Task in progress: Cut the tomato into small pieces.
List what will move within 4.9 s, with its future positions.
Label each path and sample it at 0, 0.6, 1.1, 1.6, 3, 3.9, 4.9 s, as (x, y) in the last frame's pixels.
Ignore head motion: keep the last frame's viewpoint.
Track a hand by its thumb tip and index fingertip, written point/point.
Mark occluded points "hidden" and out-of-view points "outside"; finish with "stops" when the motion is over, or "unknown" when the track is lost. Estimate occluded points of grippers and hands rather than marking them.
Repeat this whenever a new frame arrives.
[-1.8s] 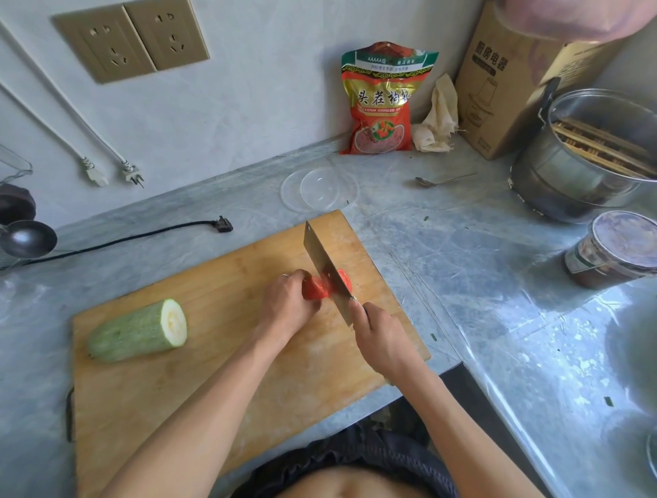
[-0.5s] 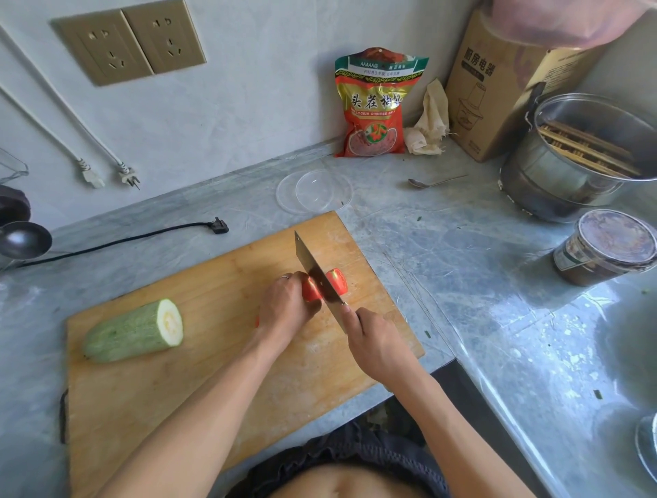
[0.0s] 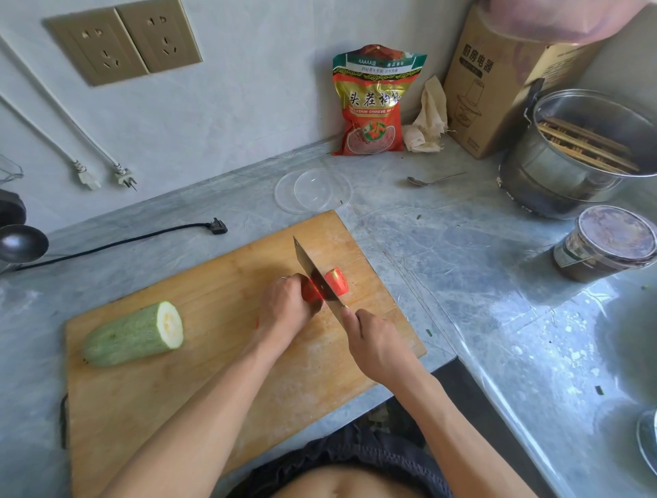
steel cleaver: (317, 278) (312, 277) (310, 276) (310, 272) (319, 265) (306, 274) (307, 274)
right hand: (346, 309)/(358, 338) (336, 307)/(351, 334) (335, 306)/(348, 332) (332, 302)/(345, 327) (340, 298)/(344, 326) (329, 306)/(342, 334) (334, 309)/(348, 335)

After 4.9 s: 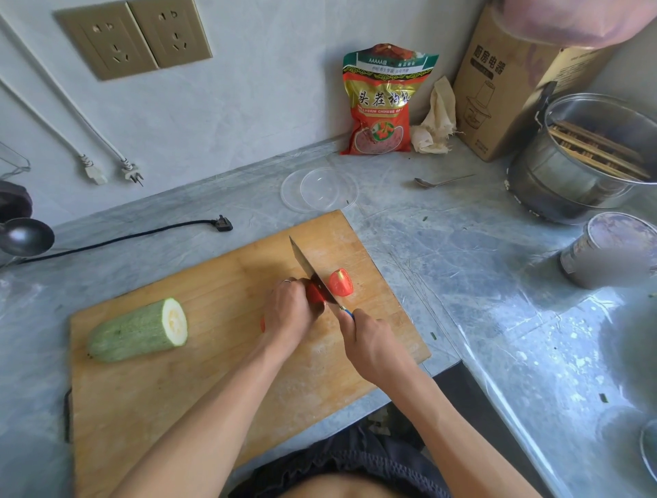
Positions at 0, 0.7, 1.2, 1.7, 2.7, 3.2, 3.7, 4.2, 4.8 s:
steel cleaver: (313, 275) (308, 267) (307, 264) (309, 269) (308, 275) (321, 262) (331, 272) (317, 272) (312, 277)
right hand: (340, 311)/(354, 337) (335, 303)/(346, 326) (334, 300)/(345, 322) (333, 303)/(346, 326) (329, 307)/(342, 326) (342, 282)/(342, 314) (355, 300)/(356, 331) (345, 307)/(346, 324) (338, 312)/(354, 339)

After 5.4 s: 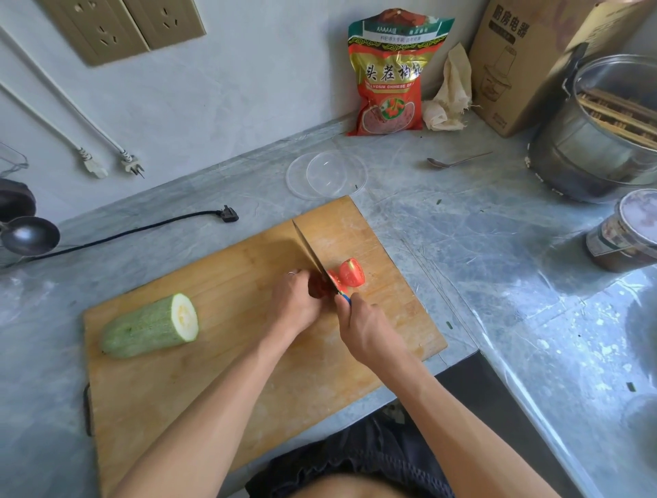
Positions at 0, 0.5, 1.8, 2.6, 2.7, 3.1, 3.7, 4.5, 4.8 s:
steel cleaver: (316, 260) (324, 234) (368, 255) (357, 248) (358, 250) (360, 250) (354, 243) (370, 249) (371, 261)
red tomato piece: (320, 286) (316, 285) (281, 314) stops
left hand: (334, 292)/(321, 287) (330, 297)/(316, 275) (362, 282)/(352, 273) (361, 277)/(352, 273) (359, 278)/(352, 272) (362, 279)/(350, 274) (367, 276)/(350, 275) (359, 280)/(352, 279) (358, 282)/(350, 274)
right hand: (339, 295)/(351, 314) (347, 275)/(343, 297) (392, 290)/(404, 322) (379, 281)/(392, 310) (382, 283)/(396, 312) (384, 283)/(397, 311) (376, 276)/(387, 300) (395, 276)/(399, 311) (392, 289)/(399, 321)

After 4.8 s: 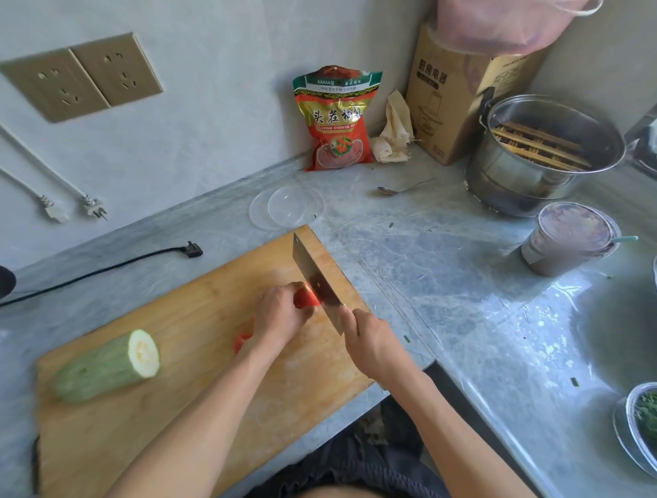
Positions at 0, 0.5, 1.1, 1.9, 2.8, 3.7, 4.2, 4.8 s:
steel cleaver: (318, 280) (312, 279) (310, 275) (310, 276) (309, 274) (309, 277) (305, 277) (298, 273)
right hand: (340, 305)/(347, 334) (336, 308)/(349, 338) (332, 302)/(343, 331) (336, 302)/(348, 331) (330, 289)/(340, 323) (330, 302)/(334, 329) (328, 307)/(338, 334) (317, 304)/(325, 321)

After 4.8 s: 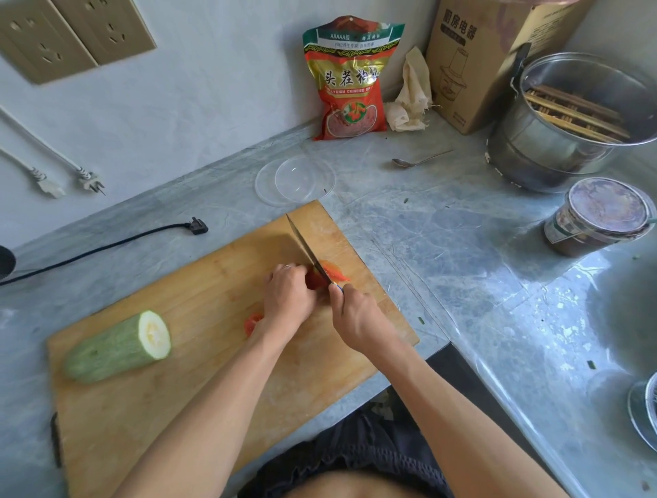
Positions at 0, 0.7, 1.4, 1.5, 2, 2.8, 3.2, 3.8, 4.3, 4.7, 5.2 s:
left hand: (323, 283)/(312, 280) (318, 288)/(310, 285) (316, 291)/(311, 285) (317, 291)/(310, 287) (314, 290)/(312, 288) (311, 292)/(309, 294) (310, 293)/(311, 293) (310, 292)/(314, 288) stops
right hand: (332, 287)/(339, 304) (342, 287)/(348, 313) (344, 288)/(353, 321) (342, 289)/(353, 322) (336, 292)/(344, 316) (336, 281)/(344, 311) (335, 274)/(340, 309) (338, 284)/(345, 316) (334, 280)/(339, 310) (335, 285)/(339, 314) (331, 279)/(335, 316)

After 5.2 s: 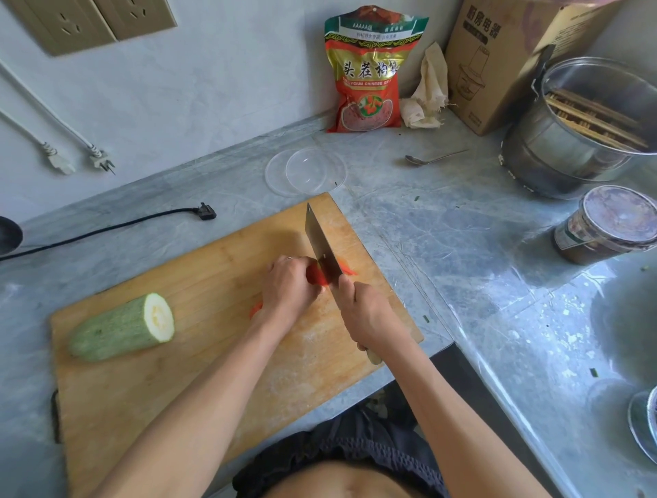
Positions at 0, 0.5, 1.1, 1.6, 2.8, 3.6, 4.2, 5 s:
steel cleaver: (323, 246) (322, 241) (322, 248) (322, 258) (319, 258) (326, 246) (317, 260) (291, 295)
red tomato piece: (256, 308) (256, 308) (256, 308) (256, 308) (256, 308) (256, 308) (256, 308) (260, 325)
red tomato piece: (318, 273) (317, 272) (317, 273) (316, 273) (308, 272) (311, 271) (308, 284) (308, 284)
left hand: (320, 285)/(319, 278) (316, 286)/(317, 281) (313, 280)/(317, 281) (313, 276)/(314, 275) (314, 280)/(310, 277) (317, 283)/(313, 266) (253, 325)/(244, 309) (277, 321)/(265, 309)
right hand: (341, 271)/(343, 308) (342, 260)/(337, 299) (341, 276)/(341, 310) (339, 290)/(342, 320) (342, 287)/(345, 310) (352, 276)/(352, 307) (349, 292)/(350, 324) (324, 329)/(338, 362)

